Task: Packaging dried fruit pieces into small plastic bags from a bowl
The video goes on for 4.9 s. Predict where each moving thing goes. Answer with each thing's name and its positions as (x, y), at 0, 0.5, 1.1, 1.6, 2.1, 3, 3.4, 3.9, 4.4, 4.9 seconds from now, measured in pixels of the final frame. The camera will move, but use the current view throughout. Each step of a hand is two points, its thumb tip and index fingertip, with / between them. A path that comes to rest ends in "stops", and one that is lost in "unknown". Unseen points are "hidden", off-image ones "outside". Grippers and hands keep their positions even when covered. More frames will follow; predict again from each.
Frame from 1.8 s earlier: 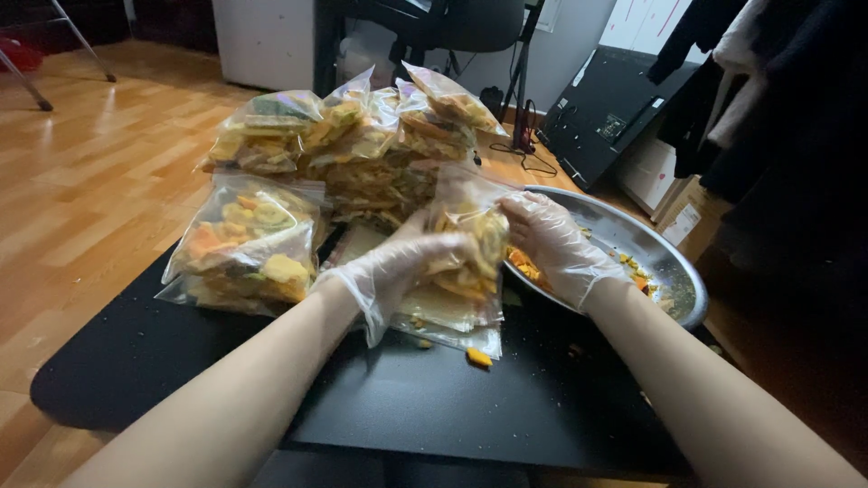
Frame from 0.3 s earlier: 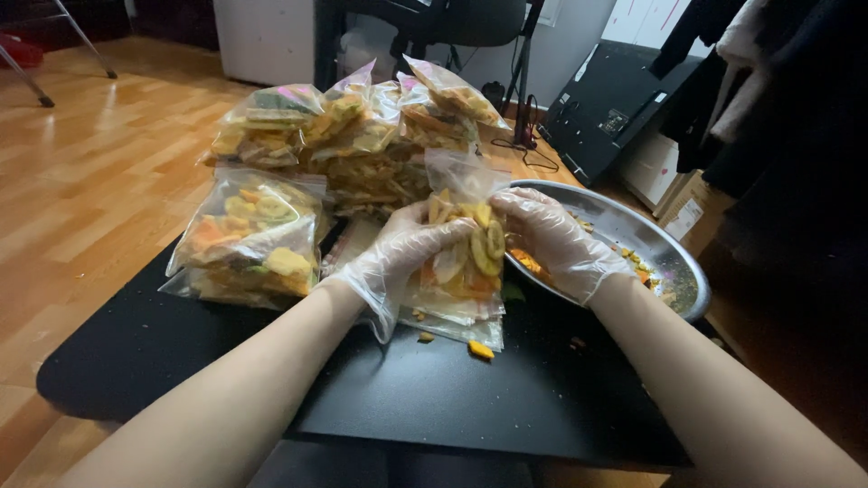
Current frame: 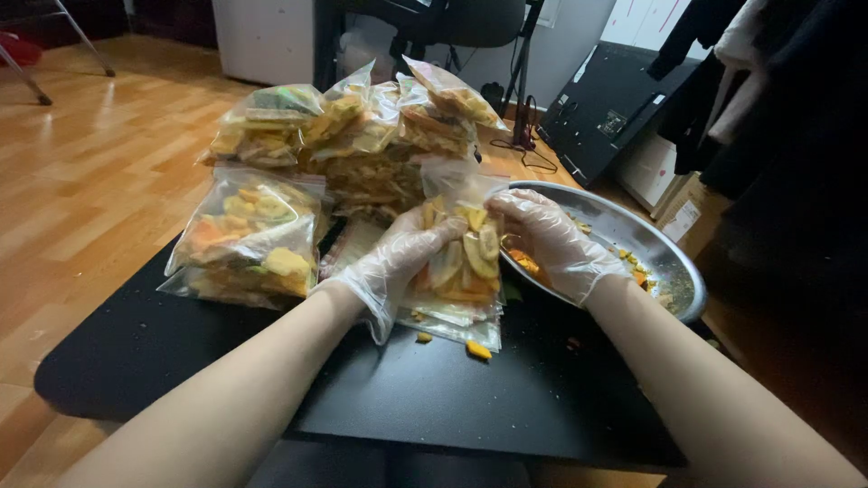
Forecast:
clear zip bag of dried fruit: (461, 241) (459, 249) (465, 254) (463, 259) (462, 261) (462, 265) stops
left hand: (482, 228)/(478, 218) (462, 199)/(458, 208) (451, 189)/(449, 193) (438, 193)/(437, 199) (424, 205)/(431, 203) (442, 216)/(442, 204) (448, 217)/(447, 207) (454, 203)/(450, 209) (450, 217)/(449, 207) (466, 201)/(460, 196)

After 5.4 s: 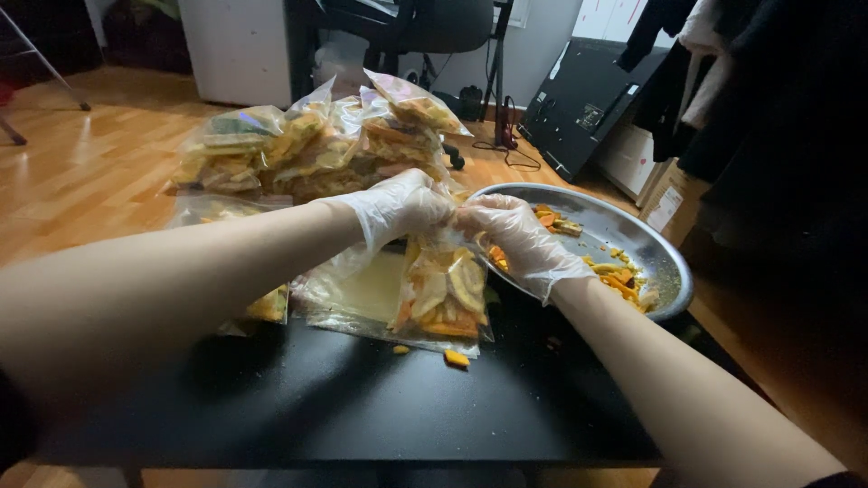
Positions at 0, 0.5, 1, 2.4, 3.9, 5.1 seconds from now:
clear zip bag of dried fruit: (445, 279) (446, 277) (447, 271) (353, 67) (325, 94) (325, 94)
clear zip bag for dried fruit: hidden hidden hidden (386, 278) (400, 286) (401, 238)
left hand: (453, 201)/(446, 205) (451, 213)/(450, 204) (428, 208)/(429, 206) (378, 36)/(399, 37) (474, 267)/(446, 248) (463, 209)/(450, 193)
right hand: (447, 218)/(454, 214) (450, 215)/(456, 211) (456, 207)/(458, 202) (467, 214)/(466, 223) (479, 200)/(475, 208) (455, 226)/(452, 222)

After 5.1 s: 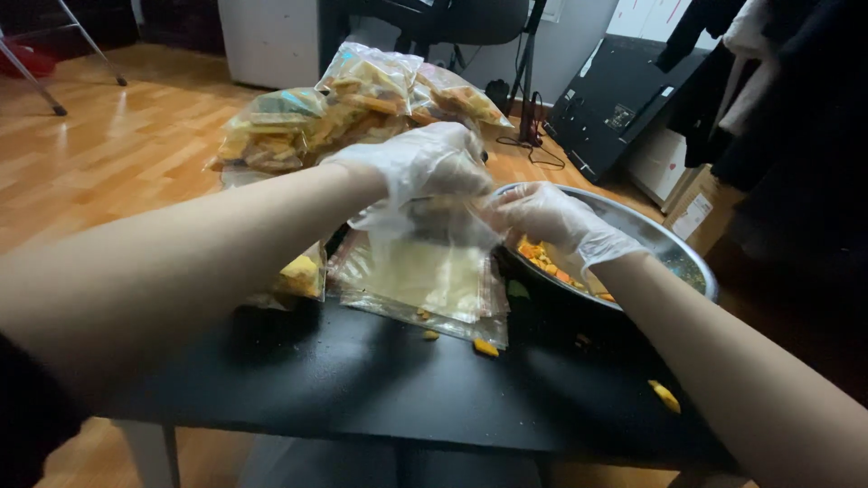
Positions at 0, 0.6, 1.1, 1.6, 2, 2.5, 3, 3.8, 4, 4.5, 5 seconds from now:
clear zip bag for dried fruit: (431, 228) (452, 240) (453, 241) (464, 238) (441, 239) (454, 240) (430, 221) (459, 251) (464, 254) (460, 246) (479, 241)
handful of dried fruit pieces: hidden hidden hidden hidden hidden hidden hidden (549, 247) (558, 249) (568, 205) (551, 143)
left hand: (498, 202)/(484, 185) (521, 251)/(526, 155) (500, 241)/(523, 152) (510, 271)/(548, 147) (522, 200)/(514, 194) (509, 262)/(525, 211) (495, 270)/(498, 225) (527, 263)/(507, 226) (530, 263)/(513, 234) (546, 212)/(519, 200) (558, 146)/(557, 155)
right hand: (485, 219)/(482, 215) (504, 216)/(498, 206) (494, 123)/(467, 187) (542, 131)/(501, 167) (569, 130)/(483, 176) (526, 118)/(494, 180) (505, 153)/(478, 196) (506, 219)/(508, 216) (508, 244)/(510, 223) (534, 196)/(528, 194) (535, 120)/(542, 125)

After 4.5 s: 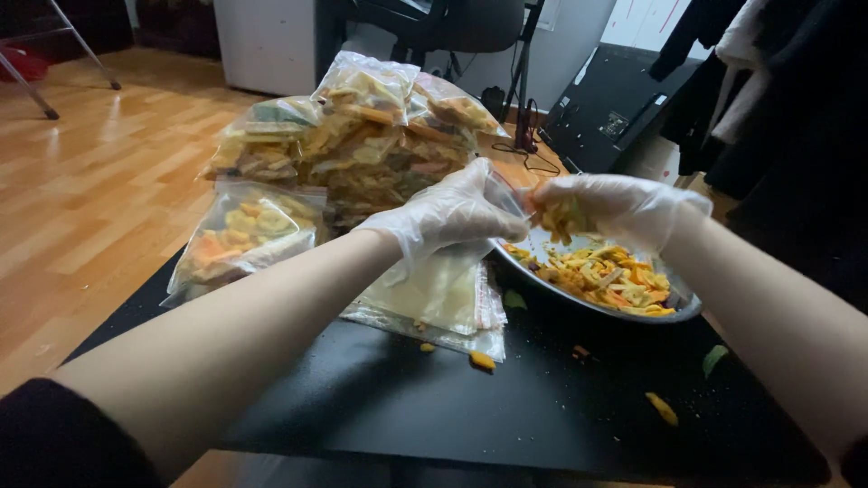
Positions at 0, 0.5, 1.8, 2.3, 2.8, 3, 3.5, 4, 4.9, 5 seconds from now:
clear zip bag for dried fruit: (454, 258) (474, 252) (494, 262) (489, 264) (469, 228) (459, 215) (466, 248) stops
handful of dried fruit pieces: (563, 216) (545, 154) (565, 173) hidden hidden hidden hidden hidden hidden hidden
handful of dried fruit pieces: hidden hidden hidden hidden hidden (560, 257) (540, 257) (551, 185) hidden hidden
left hand: (541, 224)/(514, 210) (552, 157)/(551, 165) (563, 186)/(536, 149) (568, 221)/(538, 163) (515, 193)/(502, 148) (509, 195)/(500, 160) (531, 241)/(516, 209) (534, 230)/(510, 203) (522, 227)/(497, 184) (522, 230)/(497, 189)
right hand: (529, 207)/(522, 204) (529, 131)/(536, 136) (602, 97)/(561, 123) (640, 73)/(585, 110) (561, 222)/(565, 219) (536, 232)/(531, 229) (515, 259)/(519, 246) (551, 214)/(528, 188) (578, 222)/(576, 227) (587, 229)/(587, 230)

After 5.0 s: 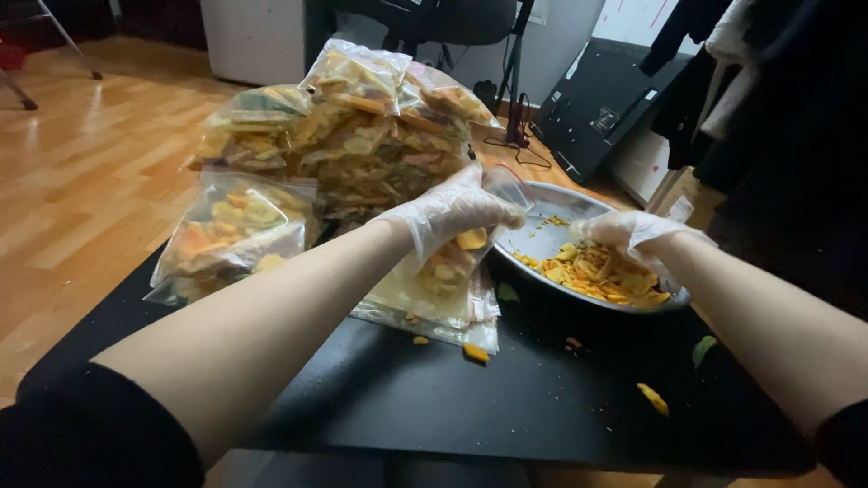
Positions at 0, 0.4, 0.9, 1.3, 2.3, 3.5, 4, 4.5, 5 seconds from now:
clear zip bag for dried fruit: (461, 244) (458, 242) (458, 242) (455, 244) (453, 246) (464, 242) (469, 217) (459, 248) (458, 248)
handful of dried fruit pieces: hidden (545, 254) (531, 230) (512, 183) hidden hidden hidden hidden hidden
left hand: (513, 221)/(488, 180) (522, 206)/(499, 187) (518, 210)/(493, 192) (522, 210)/(499, 192) (509, 212)/(487, 186) (522, 222)/(487, 189) (501, 209)/(485, 217) (494, 252)/(478, 223) (489, 278)/(487, 256)
right hand: (577, 221)/(578, 222) (504, 248)/(503, 233) (517, 235)/(510, 221) (506, 167)/(497, 155) (533, 221)/(515, 195) (524, 195)/(510, 187) (511, 156)/(493, 172) (481, 192)/(479, 182) (485, 195)/(482, 186)

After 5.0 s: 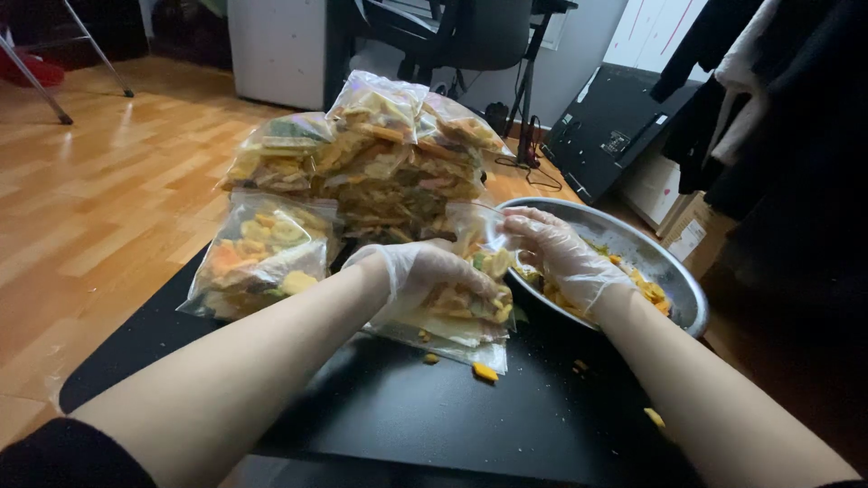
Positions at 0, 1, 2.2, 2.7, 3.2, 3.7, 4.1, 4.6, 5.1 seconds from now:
clear zip bag for dried fruit: (475, 271) (481, 269) (480, 274) (482, 274) (481, 276) (485, 280) (487, 279) (510, 231) (499, 230)
left hand: (505, 302)/(503, 280) (475, 220)/(480, 221) (443, 213)/(450, 214) (457, 214)/(463, 210) (468, 212)/(476, 207) (477, 213)/(482, 204) (488, 214)/(495, 204) (504, 272)/(502, 267) (494, 203)/(484, 194)
right hand: (502, 221)/(500, 212) (509, 215)/(506, 207) (513, 211)/(509, 212) (510, 210)/(506, 214) (501, 218)/(499, 217) (484, 221)/(487, 217) (490, 218)/(493, 214) (522, 185)/(521, 183) (524, 246)/(529, 251)

